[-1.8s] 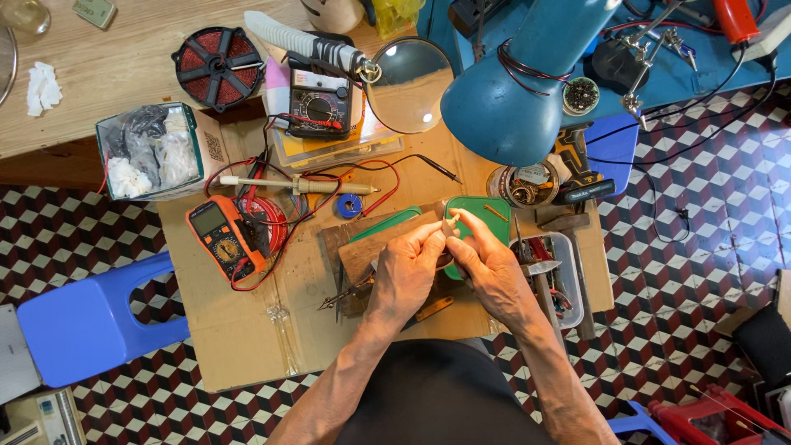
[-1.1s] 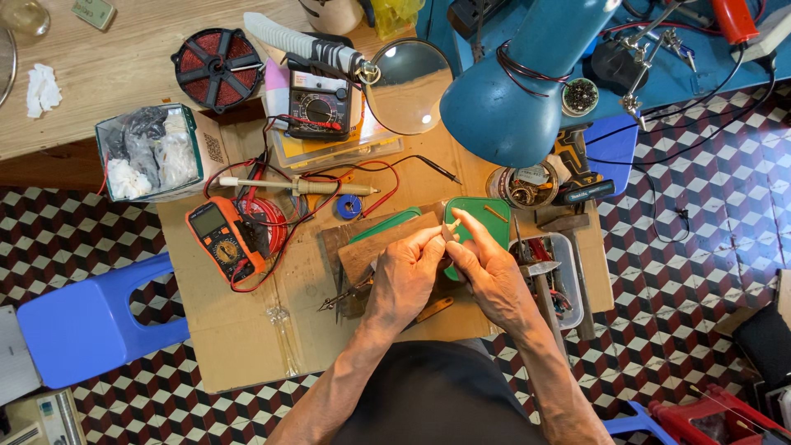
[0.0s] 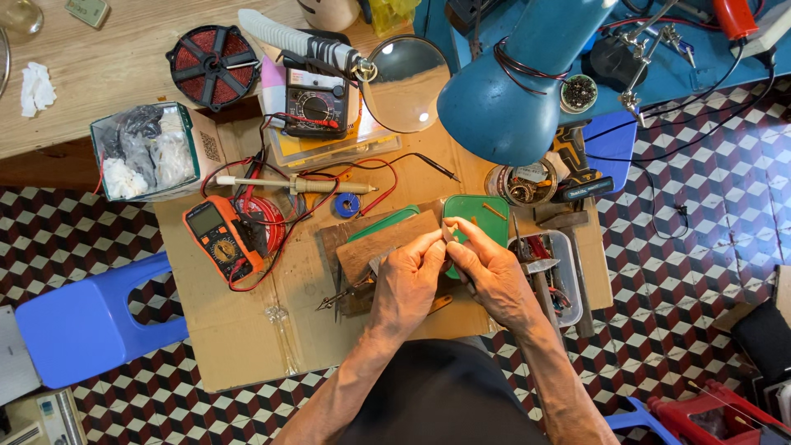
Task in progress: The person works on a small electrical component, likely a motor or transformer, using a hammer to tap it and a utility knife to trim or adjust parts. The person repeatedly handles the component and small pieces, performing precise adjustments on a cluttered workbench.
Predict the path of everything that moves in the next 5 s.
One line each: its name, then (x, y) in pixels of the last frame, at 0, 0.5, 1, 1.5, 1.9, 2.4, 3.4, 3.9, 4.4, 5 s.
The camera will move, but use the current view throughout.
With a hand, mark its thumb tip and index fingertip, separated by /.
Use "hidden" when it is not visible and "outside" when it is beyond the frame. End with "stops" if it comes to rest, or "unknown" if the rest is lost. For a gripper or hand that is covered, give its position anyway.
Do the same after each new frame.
green utility knife: (466, 267) (467, 267) (467, 268) (481, 271) (470, 270) (472, 271) (511, 278) (479, 252) (491, 235) (491, 235)
thin bamboo sliver: (447, 231) (448, 233) (448, 234) (451, 232) (452, 234) (453, 238) (447, 240) (436, 248) (448, 256) (423, 241)
motor rotor with metal shaft: (379, 266) (379, 266) (379, 266) (379, 266) (379, 266) (379, 266) (379, 266) (379, 266) (379, 266) (424, 243)
left hand: (441, 242)/(450, 233) (443, 245)/(453, 234) (445, 244)/(452, 230) (440, 239)/(451, 226) (445, 246)/(450, 232) (444, 248)/(453, 232) (433, 249)/(452, 235) (421, 252)/(442, 246) (442, 265)/(454, 260) (410, 275)/(382, 237)
right hand: (455, 248)/(448, 220) (457, 246)/(451, 219) (457, 245)/(447, 225) (472, 247)/(476, 214) (459, 251)/(454, 226) (459, 251)/(452, 227) (502, 230)/(485, 216) (466, 246)/(473, 225) (459, 256)/(450, 247) (436, 245)/(423, 238)

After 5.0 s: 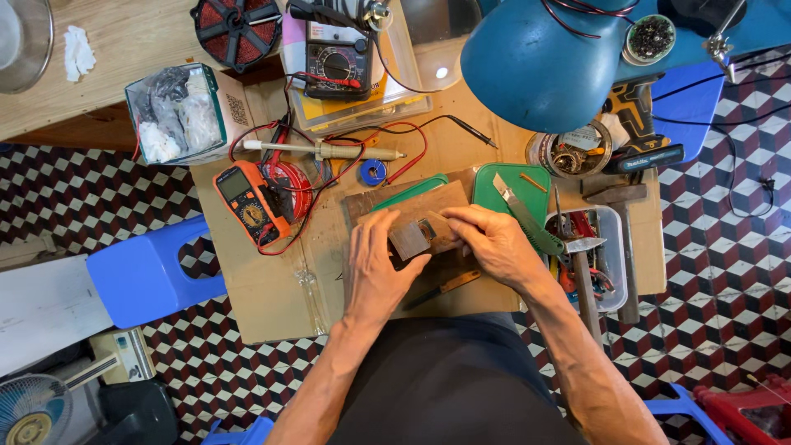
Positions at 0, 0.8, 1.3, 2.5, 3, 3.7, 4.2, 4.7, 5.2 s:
green utility knife: (525, 214) (525, 214) (525, 214) (525, 214) (525, 214) (525, 214) (512, 216) (499, 218) (561, 255)
thin bamboo sliver: (441, 220) (429, 224) (431, 224) (425, 221) (422, 223) (530, 225) (543, 251) (506, 259) (492, 208)
motor rotor with metal shaft: (409, 240) (412, 237) (410, 238) (407, 240) (406, 240) (404, 269) stops
left hand: (422, 257)/(394, 214) (423, 255)/(413, 219) (421, 256)/(409, 220) (424, 255)/(408, 218) (420, 253)/(405, 217) (456, 265)/(438, 220) (532, 258)/(540, 246) (524, 270)/(517, 255) (486, 226)/(492, 209)
right hand: (454, 225)/(442, 216) (439, 220)/(438, 227) (445, 220)/(442, 219) (438, 223)/(436, 216) (432, 216)/(430, 217) (561, 239)/(555, 230) (568, 260)/(554, 246) (497, 235)/(506, 212) (558, 251)/(549, 215)

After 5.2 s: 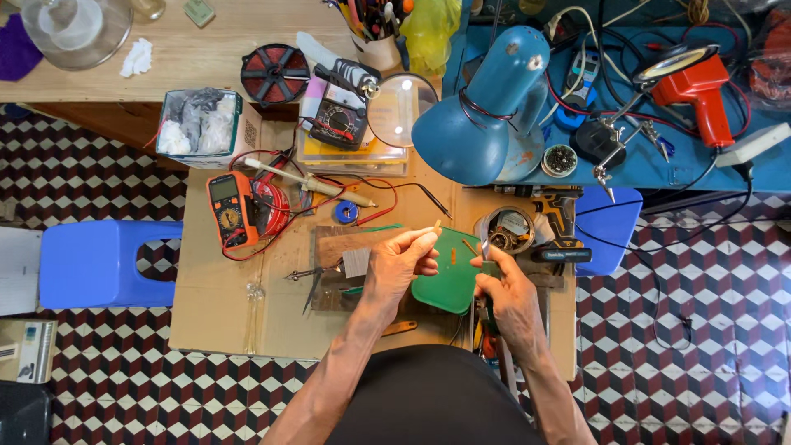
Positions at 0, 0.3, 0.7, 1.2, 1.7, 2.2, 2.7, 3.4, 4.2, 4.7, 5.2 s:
green utility knife: (484, 282) (439, 267) (432, 279) (442, 281) (475, 294) (492, 269) (471, 275) (431, 271) (428, 291) (423, 294) (436, 294)
thin bamboo sliver: (436, 229) (434, 241) (425, 260) (428, 274) (447, 244) (449, 240) (448, 248) (421, 255) (414, 268) (412, 279) (421, 277)
left hand: (429, 239)/(438, 232) (422, 251)/(435, 250) (414, 267)/(426, 270) (420, 279)/(427, 274) (420, 264)/(423, 254) (443, 260)/(452, 247) (428, 248)/(442, 248) (414, 261)/(426, 258) (411, 276)/(420, 274) (406, 285)/(416, 284) (412, 288)/(422, 283)
right hand: (482, 275)/(481, 251) (434, 269)/(447, 225) (424, 278)/(431, 244) (435, 280)/(436, 258) (459, 253)/(453, 247) (466, 252)/(470, 250) (447, 260)/(456, 255) (426, 271)/(425, 249) (427, 267)/(420, 265) (415, 288)/(411, 276) (429, 279)/(418, 274)

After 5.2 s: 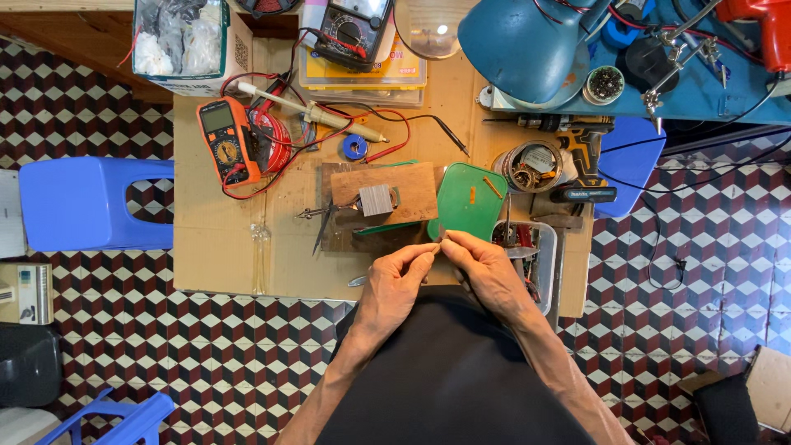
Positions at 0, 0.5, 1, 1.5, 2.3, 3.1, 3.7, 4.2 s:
green utility knife: (455, 262) (438, 264) (432, 263) stops
left hand: (429, 256)/(438, 249) (422, 250)/(434, 244) (414, 252)/(427, 258) (413, 255)/(427, 258) (412, 262)/(427, 259) (416, 263)/(427, 262) stops
right hand: (448, 245)/(433, 238) (433, 271)/(445, 220) (428, 272)/(437, 221) (427, 272)/(433, 226) (427, 273)/(433, 233) (427, 273)/(430, 237) (426, 274)/(432, 234) (428, 272)/(427, 243)

